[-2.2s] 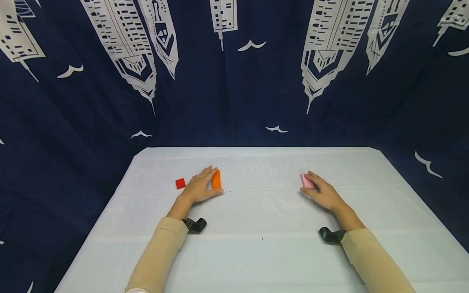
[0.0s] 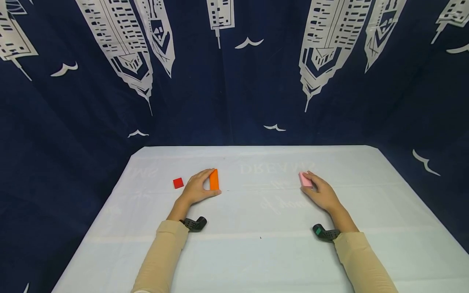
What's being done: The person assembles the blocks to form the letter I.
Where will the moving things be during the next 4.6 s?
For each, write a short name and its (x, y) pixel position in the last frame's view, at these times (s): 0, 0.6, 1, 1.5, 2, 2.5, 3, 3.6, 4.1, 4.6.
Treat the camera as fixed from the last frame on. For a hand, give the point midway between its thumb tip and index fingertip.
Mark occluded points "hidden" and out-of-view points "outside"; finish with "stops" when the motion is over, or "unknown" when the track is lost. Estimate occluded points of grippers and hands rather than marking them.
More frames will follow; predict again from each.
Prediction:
long orange block: (215, 180) (216, 179) (221, 178) (225, 177) (229, 175) (235, 176) (241, 177) (246, 181) (247, 183) (248, 186)
left hand: (223, 180) (225, 179) (229, 178) (233, 177) (237, 176) (244, 176) (250, 177) (255, 182) unknown

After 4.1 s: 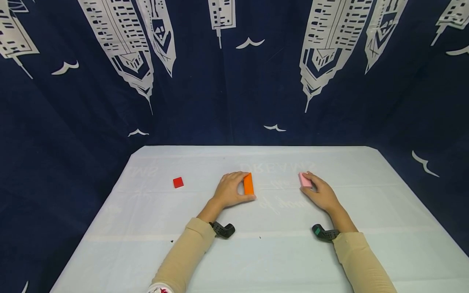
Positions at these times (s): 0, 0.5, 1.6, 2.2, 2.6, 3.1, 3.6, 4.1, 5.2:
pink rectangular block: (306, 180) (306, 180) (306, 182) (304, 185) (304, 185) (303, 183) (298, 183) (290, 184) (274, 187)
right hand: (309, 181) (308, 181) (310, 183) (309, 185) (309, 184) (307, 183) (301, 183) (294, 184) (278, 189)

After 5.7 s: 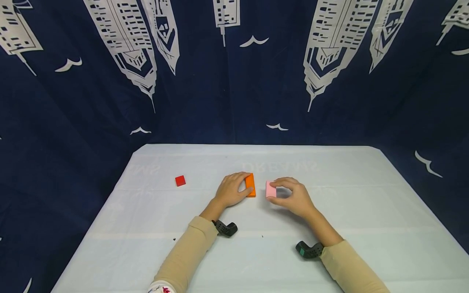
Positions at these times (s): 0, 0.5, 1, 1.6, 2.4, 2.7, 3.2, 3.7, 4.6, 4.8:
pink rectangular block: (271, 190) (263, 194) (257, 200) (254, 204) (252, 210) (252, 209) (252, 206) stops
right hand: (274, 192) (267, 197) (260, 202) (257, 206) (255, 211) (256, 211) (256, 209) stops

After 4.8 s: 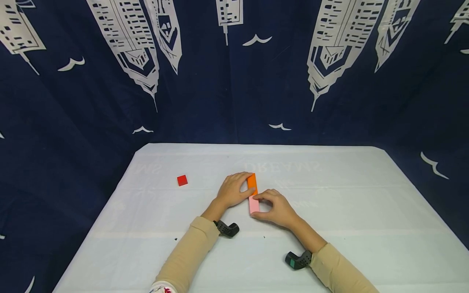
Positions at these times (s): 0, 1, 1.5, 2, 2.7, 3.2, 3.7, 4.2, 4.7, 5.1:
left hand: (259, 181) (259, 181) (258, 181) (258, 181) (235, 171) (213, 168) (198, 170) (191, 174) (191, 176) (190, 178)
right hand: (257, 207) (258, 191) stops

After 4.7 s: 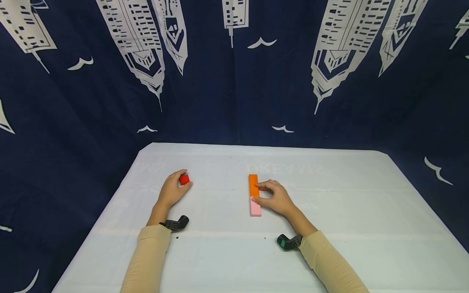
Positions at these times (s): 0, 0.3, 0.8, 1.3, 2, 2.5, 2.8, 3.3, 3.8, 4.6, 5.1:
small red square block: (185, 179) (185, 179) (184, 178) (186, 177) (188, 175) (195, 169) (202, 168) (212, 163) (224, 158) (234, 151) (242, 150)

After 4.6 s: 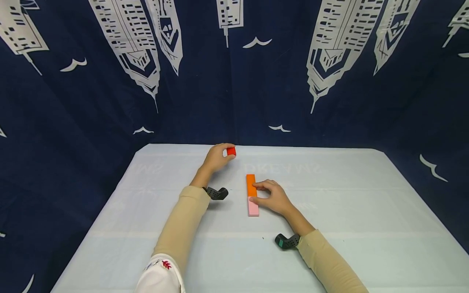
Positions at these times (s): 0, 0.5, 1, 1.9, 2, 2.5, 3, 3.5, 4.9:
small red square block: (231, 151) (238, 151) (246, 153) (251, 163) (250, 164) stops
left hand: (239, 151) (247, 150) (255, 153) (259, 163) (259, 164) (259, 166) (259, 167) (258, 167) (244, 162)

